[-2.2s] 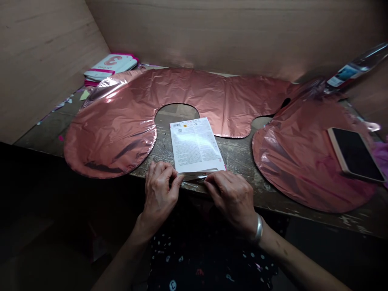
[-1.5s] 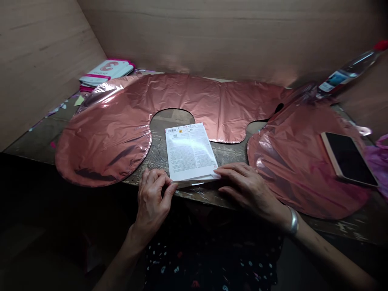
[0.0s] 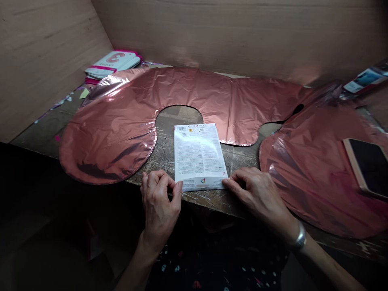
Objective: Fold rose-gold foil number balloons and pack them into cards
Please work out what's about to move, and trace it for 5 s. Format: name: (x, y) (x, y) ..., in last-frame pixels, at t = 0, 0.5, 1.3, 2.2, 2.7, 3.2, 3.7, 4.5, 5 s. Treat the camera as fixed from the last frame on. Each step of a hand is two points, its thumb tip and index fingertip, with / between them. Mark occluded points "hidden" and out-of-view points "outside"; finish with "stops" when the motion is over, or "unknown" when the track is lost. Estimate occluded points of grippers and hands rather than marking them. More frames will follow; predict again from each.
pink and white number 3 balloon packet: (199, 156) (199, 155) (198, 155) (199, 154) (198, 154) (192, 167) (229, 192) (244, 215) (241, 205)
left hand: (177, 182)/(175, 192) (175, 182)/(173, 187) (192, 195)/(208, 187) (220, 238)/(205, 183) (209, 233)/(198, 181) (177, 207)/(190, 204) (189, 159)/(180, 135) (211, 178)/(216, 175) (223, 176)/(217, 171)
right hand: (224, 179)/(233, 189) (225, 180)/(232, 184) (221, 196)/(206, 183) (198, 215)/(202, 179) (202, 218)/(204, 181) (219, 212)/(211, 193) (294, 151)/(267, 152) (226, 155)/(228, 161) (223, 150)/(224, 156)

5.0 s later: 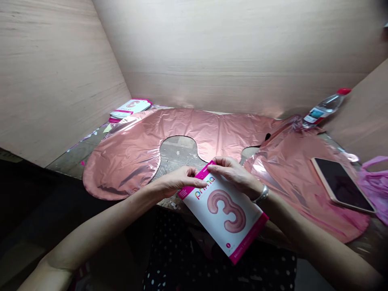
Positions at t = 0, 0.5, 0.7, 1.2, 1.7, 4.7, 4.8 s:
pink and white number 3 balloon packet: (222, 209) (221, 207) (221, 206) (223, 207) (218, 195) hidden hidden
left hand: (207, 185)/(205, 184) (200, 174)/(197, 178) (196, 172)/(192, 176) (200, 171)/(197, 175) (184, 157)/(185, 161) unknown
right hand: (207, 167)/(210, 172) (207, 166)/(210, 171) (207, 165)/(212, 169) (207, 165)/(210, 169) (220, 153)/(221, 157) unknown

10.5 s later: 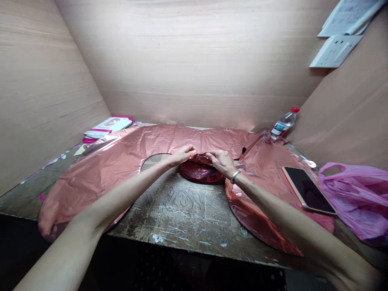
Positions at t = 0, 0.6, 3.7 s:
left hand: (197, 153)/(194, 156) (199, 156)/(199, 161) (239, 127)/(248, 130)
right hand: (206, 155)/(206, 160) (207, 157)/(209, 161) (250, 161)/(254, 148)

